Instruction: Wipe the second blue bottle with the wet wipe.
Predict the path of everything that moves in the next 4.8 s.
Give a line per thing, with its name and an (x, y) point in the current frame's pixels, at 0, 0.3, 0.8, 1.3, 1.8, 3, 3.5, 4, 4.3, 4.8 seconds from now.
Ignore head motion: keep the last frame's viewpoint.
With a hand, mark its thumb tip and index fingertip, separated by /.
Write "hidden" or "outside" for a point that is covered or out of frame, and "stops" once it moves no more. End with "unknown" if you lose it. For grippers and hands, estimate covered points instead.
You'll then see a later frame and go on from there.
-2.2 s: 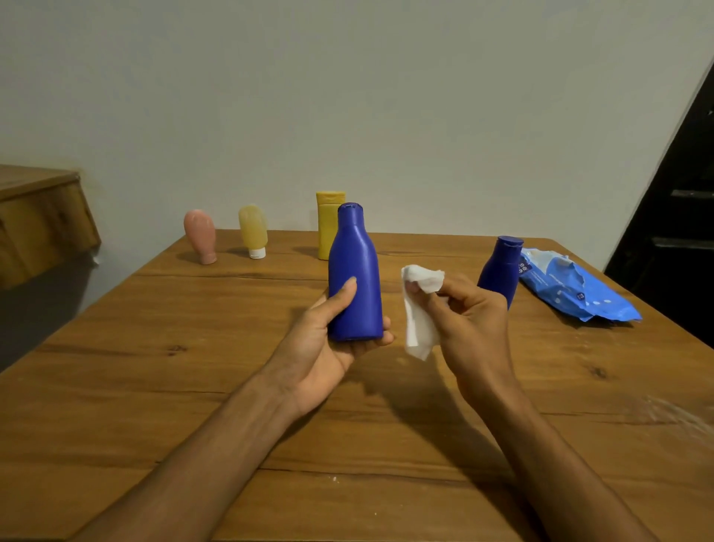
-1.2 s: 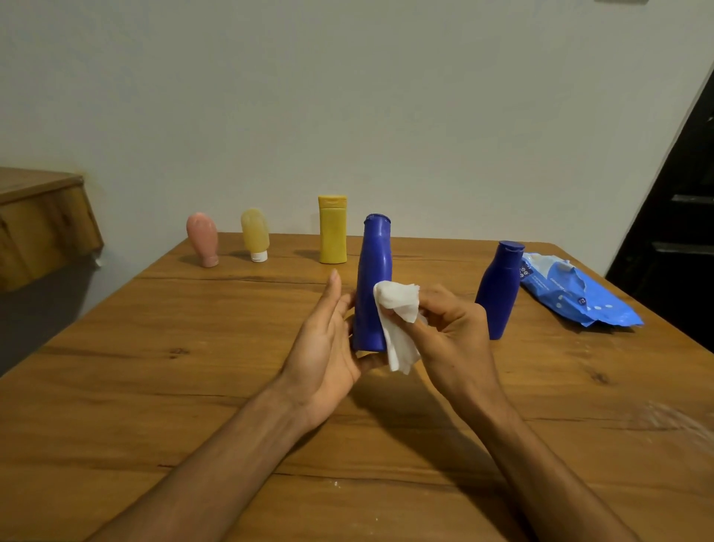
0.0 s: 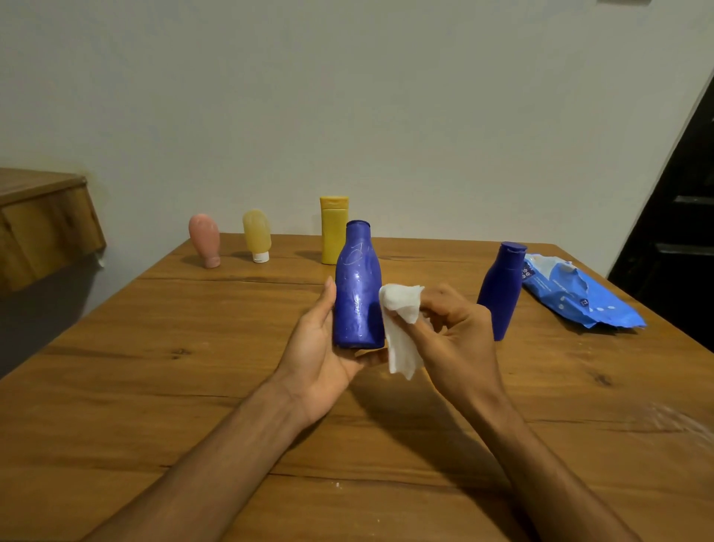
blue plastic bottle: (358, 288) (367, 287) (385, 294) (391, 290) (394, 306) (375, 287) (361, 287) (366, 287) (372, 289) (379, 298)
white wet wipe: (400, 324) (369, 335) (385, 311) (383, 313) (405, 288) (386, 309) (386, 326) (393, 323) (395, 321) (409, 307)
left hand: (335, 279)/(378, 284) (334, 277)/(396, 296) (348, 281)/(404, 291) (371, 289)/(411, 293) (380, 307)/(409, 302) (360, 290)/(396, 288) (343, 291)/(375, 292) (349, 291)/(377, 291) (352, 292)/(381, 292) (366, 295)/(394, 287)
right hand: (390, 306)/(389, 293) (367, 341)/(362, 334) (383, 318)/(377, 312) (381, 320)/(378, 321) (412, 309)/(405, 306) (395, 318)/(386, 314) (383, 324)/(378, 313) (385, 320)/(382, 311) (385, 317)/(385, 311) (400, 298)/(404, 295)

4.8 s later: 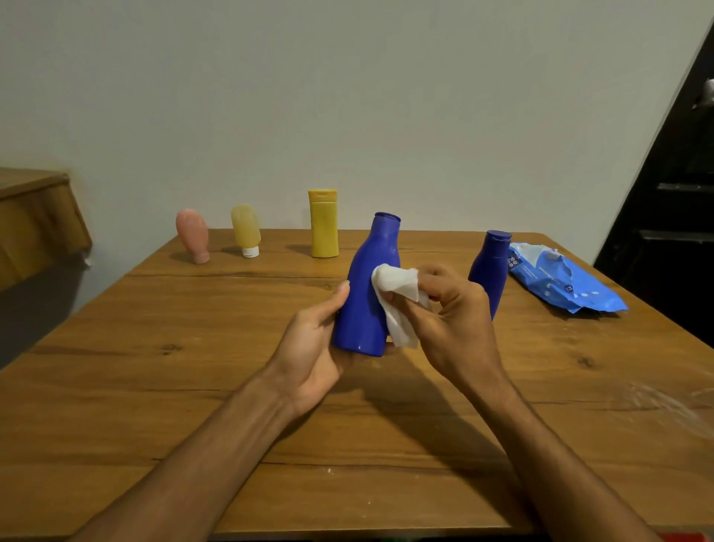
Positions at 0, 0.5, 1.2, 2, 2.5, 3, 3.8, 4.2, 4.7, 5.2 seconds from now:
blue plastic bottle: (367, 288) (374, 302) (381, 322) (375, 307) (373, 301) (380, 309) (375, 309) (382, 314) (377, 315) (367, 293)
white wet wipe: (396, 296) (415, 279) (408, 268) (393, 280) (406, 274) (436, 265) (418, 276) (397, 281) (380, 298) (358, 326)
left hand: (354, 286)/(381, 277) (363, 285)/(392, 298) (375, 301)/(392, 305) (368, 289)/(394, 302) (362, 285)/(404, 303) (368, 293)/(412, 315) (364, 288)/(396, 305) (374, 297)/(395, 300) (369, 299)/(389, 290) (350, 287)/(385, 297)
right hand: (387, 288)/(392, 284) (410, 274)/(408, 265) (409, 283)/(405, 268) (394, 291)/(392, 282) (404, 281)/(403, 266) (430, 260)/(427, 241) (411, 275)/(411, 271) (398, 292)/(398, 293) (380, 306)/(379, 298) (361, 336)/(356, 338)

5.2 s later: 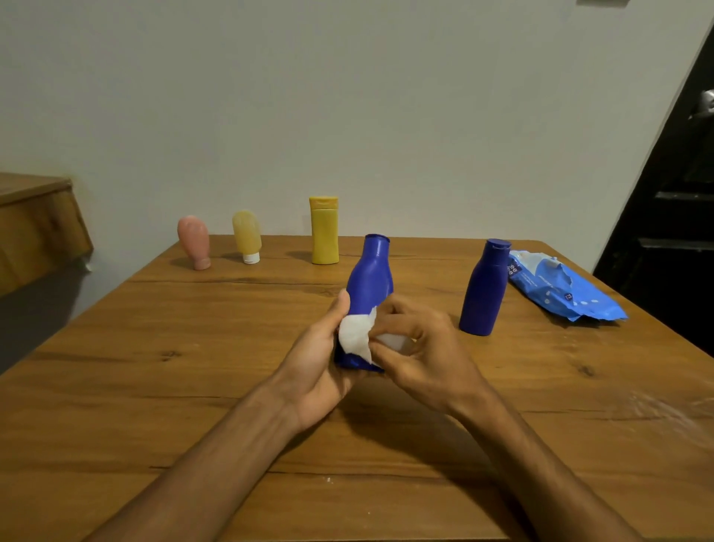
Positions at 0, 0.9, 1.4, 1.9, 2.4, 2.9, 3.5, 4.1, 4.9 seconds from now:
blue plastic bottle: (367, 301) (361, 299) (384, 316) (388, 324) (374, 314) (376, 313) (375, 311) (377, 316) (373, 312)
white wet wipe: (358, 334) (380, 316) (419, 282) (457, 266) (431, 281) (421, 287) (428, 287) (427, 291) (427, 296)
left hand: (351, 294)/(385, 304) (342, 291)/(382, 300) (381, 304)/(394, 300) (393, 353)/(397, 296) (378, 344)/(390, 298) stops
right hand: (362, 344)/(356, 345) (369, 319)/(370, 314) (413, 287)/(417, 274) (454, 253)/(449, 250) (417, 267)/(422, 252) (410, 276)/(412, 270) (413, 278)/(420, 267) (412, 276)/(419, 270) (417, 283)/(419, 274)

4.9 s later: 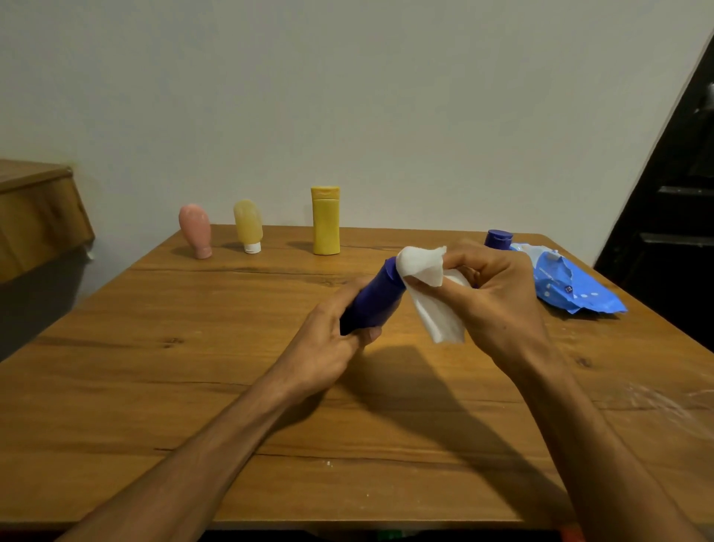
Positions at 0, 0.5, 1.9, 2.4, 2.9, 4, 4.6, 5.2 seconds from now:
blue plastic bottle: (374, 301) (375, 309) (373, 305) (374, 311) (371, 306) (375, 308) (341, 295) (337, 295)
white wet wipe: (428, 284) (415, 283) (428, 272) (392, 299) (359, 320) (362, 316) (416, 283) (366, 314)
left hand: (377, 330)/(389, 283) (375, 335)/(394, 287) (389, 320)/(381, 287) (359, 279)/(381, 279) (376, 290)/(389, 294) (337, 266)/(390, 289) (339, 276)/(349, 276) (337, 276)/(351, 288)
right hand: (418, 271)/(420, 263) (403, 278)/(405, 264) (423, 263)/(423, 255) (392, 303)/(387, 288) (357, 330)/(354, 319) (373, 326)/(361, 319) (418, 276)/(414, 266) (367, 315)/(368, 302)

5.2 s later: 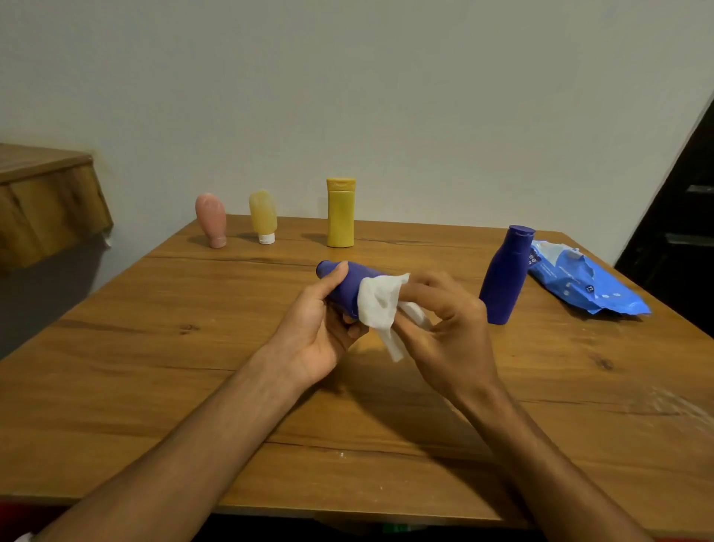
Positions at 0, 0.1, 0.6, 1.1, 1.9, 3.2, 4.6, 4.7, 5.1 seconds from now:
white wet wipe: (383, 306) (379, 308) (369, 316) (388, 305) (378, 313) (390, 305) (397, 307) (379, 324) (356, 315)
left hand: (353, 267)/(366, 280) (355, 269)/(369, 281) (360, 276)/(372, 289) (359, 277)/(368, 285) (358, 275)/(366, 285) (358, 274)/(365, 281) (344, 255)/(377, 266) (344, 255)/(385, 270) (341, 246)/(400, 278)
right hand: (383, 308)/(384, 294) (384, 309)/(387, 297) (376, 316)/(379, 307) (394, 303)/(398, 293) (378, 313)/(380, 302) (395, 302)/(397, 294) (394, 293)/(393, 273) (374, 311)/(370, 293) (363, 325)/(359, 317)

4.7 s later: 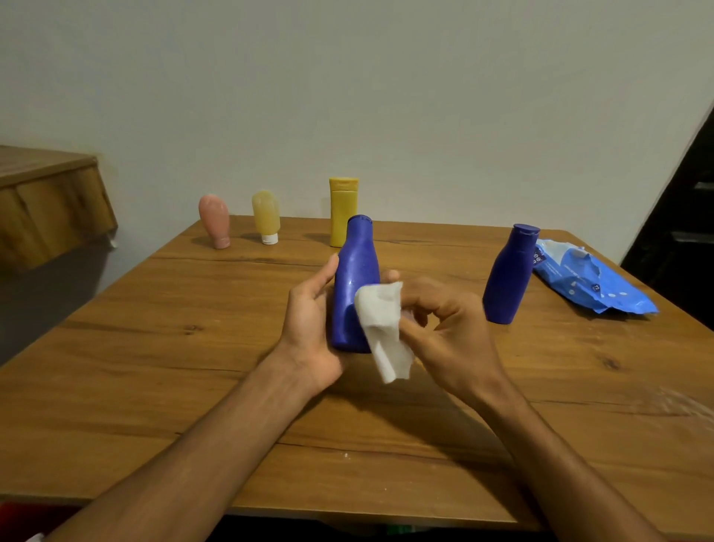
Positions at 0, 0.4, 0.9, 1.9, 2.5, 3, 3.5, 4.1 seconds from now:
blue plastic bottle: (355, 285) (369, 282) (384, 312) (364, 257) (430, 252) stops
white wet wipe: (383, 324) (359, 315) (417, 274) (427, 285) (458, 300) (454, 300) (451, 304) (408, 303)
left hand: (347, 256)/(388, 270) (344, 247)/(403, 278) (372, 256)/(429, 310) (392, 253)/(385, 249) (452, 260)/(442, 251) (454, 264)/(446, 254) (453, 269)/(444, 258) (398, 269)/(402, 233)
right hand: (378, 311)/(373, 294) (366, 326)/(363, 318) (411, 279)/(404, 261) (422, 292)/(419, 288) (454, 285)/(452, 275) (448, 284)/(449, 283) (445, 292)/(446, 281) (403, 288)/(400, 281)

